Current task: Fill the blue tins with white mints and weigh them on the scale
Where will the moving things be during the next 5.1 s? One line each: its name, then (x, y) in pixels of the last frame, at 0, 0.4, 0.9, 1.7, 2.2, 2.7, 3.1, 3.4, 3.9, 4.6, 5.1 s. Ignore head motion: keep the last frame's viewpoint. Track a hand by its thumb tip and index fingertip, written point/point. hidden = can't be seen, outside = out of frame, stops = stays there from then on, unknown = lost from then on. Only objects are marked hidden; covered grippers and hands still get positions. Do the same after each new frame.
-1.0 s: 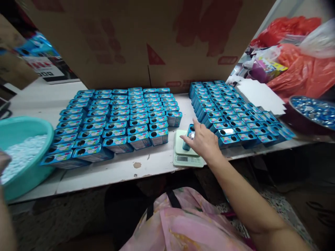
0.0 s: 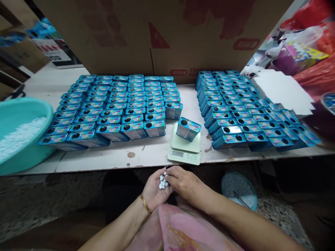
handful of white mints: (163, 182) (167, 176) (164, 177) (167, 184) (167, 183) (165, 183) (164, 184) (168, 184) stops
left hand: (167, 170)/(174, 166) (169, 166)/(175, 165) (165, 167)/(173, 166) (171, 172)/(178, 170) (171, 171)/(180, 170) (169, 170)/(178, 169) (168, 167)/(178, 166) (171, 170)/(176, 171) (167, 167)/(178, 165) (168, 167)/(178, 166) (169, 169)/(179, 169)
right hand: (172, 185)/(165, 181) (178, 156)/(171, 153) (185, 121)/(179, 119) (178, 193)/(169, 183) (193, 137)/(187, 135) (189, 131)/(181, 128) (171, 189)/(163, 180) (175, 182)/(171, 179) (187, 136)/(182, 134) (172, 187)/(164, 182) (189, 135)/(183, 131)

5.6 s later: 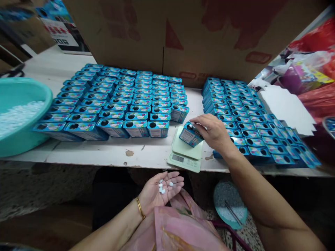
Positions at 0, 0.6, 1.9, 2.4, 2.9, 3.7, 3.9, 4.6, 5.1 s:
blue tin: (191, 135) (191, 135) (197, 118) (190, 82) (185, 82) stops
blue tin: (241, 151) (241, 151) (241, 151) (241, 151) (241, 151) (226, 159) (218, 149) (194, 140) (194, 140)
handful of white mints: (164, 187) (165, 187) (159, 182) hidden hidden (153, 199) (153, 199) hidden hidden
left hand: (168, 173)/(178, 174) (170, 175)/(179, 174) (165, 170)/(168, 172) (153, 164)/(153, 165) unknown
right hand: (195, 125)/(189, 122) (212, 134)/(206, 129) (202, 120)/(200, 109) (192, 79)/(194, 74) (207, 82)/(203, 77) (235, 158)/(239, 158) (228, 160)/(226, 147) (169, 200)/(161, 193) (180, 204)/(176, 203)

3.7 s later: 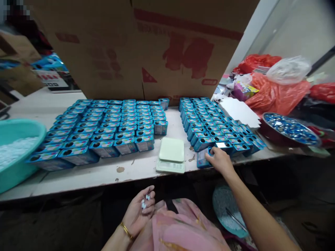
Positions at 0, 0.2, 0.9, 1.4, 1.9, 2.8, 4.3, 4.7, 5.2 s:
blue tin: (205, 158) (194, 149) (176, 145) stops
handful of white mints: (146, 202) (145, 200) hidden hidden (160, 185) hidden hidden hidden hidden
handful of white mints: hidden hidden hidden hidden hidden hidden hidden (5, 161) (20, 161)
left hand: (150, 188)/(153, 187) (147, 187)/(152, 185) (153, 181)/(163, 178) (155, 180)/(166, 178) (156, 175)/(167, 172) (156, 170)/(166, 166) (27, 154)/(23, 154) (11, 147)/(19, 147) (23, 153)/(26, 151)
right hand: (206, 153)/(211, 153) (196, 152)/(194, 144) (160, 200)/(153, 195) (168, 198)/(165, 198) (165, 189)/(159, 187) (170, 182)/(161, 178) unknown

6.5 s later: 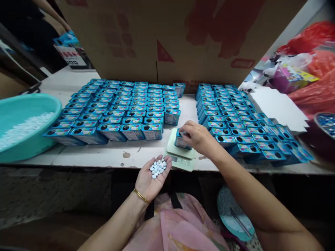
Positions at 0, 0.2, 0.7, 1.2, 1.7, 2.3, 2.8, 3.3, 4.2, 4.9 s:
handful of white mints: (158, 168) (157, 170) (162, 186) (164, 187) (164, 183) (165, 184) (164, 187) (164, 189) (167, 177) (170, 189)
left hand: (156, 160)/(160, 156) (155, 162)/(160, 158) (166, 174)/(171, 171) (167, 176)/(171, 175) (166, 174)/(171, 173) (168, 174)/(173, 173) (166, 175)/(172, 173) (170, 176)/(174, 175) (166, 166)/(174, 164) (173, 176)/(180, 174)
right hand: (184, 135)/(179, 133) (183, 131)/(178, 131) (170, 193)/(162, 184) (171, 194)/(166, 192) (182, 134)/(179, 134) (177, 164)/(168, 157) (176, 184)/(166, 174) (174, 192)/(168, 187) (186, 135)/(181, 131) (180, 192)/(173, 183)

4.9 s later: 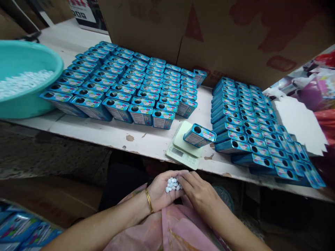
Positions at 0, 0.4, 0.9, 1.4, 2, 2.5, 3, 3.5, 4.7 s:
handful of white mints: (173, 185) (176, 180) (175, 170) (172, 160) (161, 171) (167, 184) (167, 183) (166, 182) (162, 181)
left hand: (179, 172)/(186, 171) (180, 169)/(187, 167) (178, 157)/(182, 158) (175, 148)/(185, 145) (166, 160)/(175, 157) (172, 170)/(179, 172) (171, 169)/(183, 170) (171, 170)/(181, 169) (168, 169)/(176, 168)
right hand: (184, 190)/(178, 179) (188, 181)/(180, 174) (186, 172)/(177, 164) (202, 131)/(196, 128) (213, 151)/(206, 146) (176, 189)/(169, 180) (205, 138)/(200, 133) (222, 151)/(218, 145) (207, 144)/(202, 134)

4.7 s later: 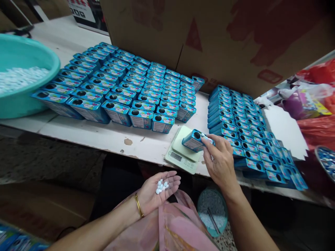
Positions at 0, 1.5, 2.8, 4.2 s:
blue tin: (196, 141) (201, 86) (203, 90) (203, 90)
handful of white mints: (162, 186) (155, 174) (164, 184) (167, 185)
left hand: (168, 174)/(176, 173) (161, 164)/(165, 162) (168, 169)/(176, 168) (170, 170)/(180, 171)
right hand: (207, 150)/(202, 139) (208, 87)/(205, 81) (183, 178)/(175, 171) (207, 141)/(200, 135)

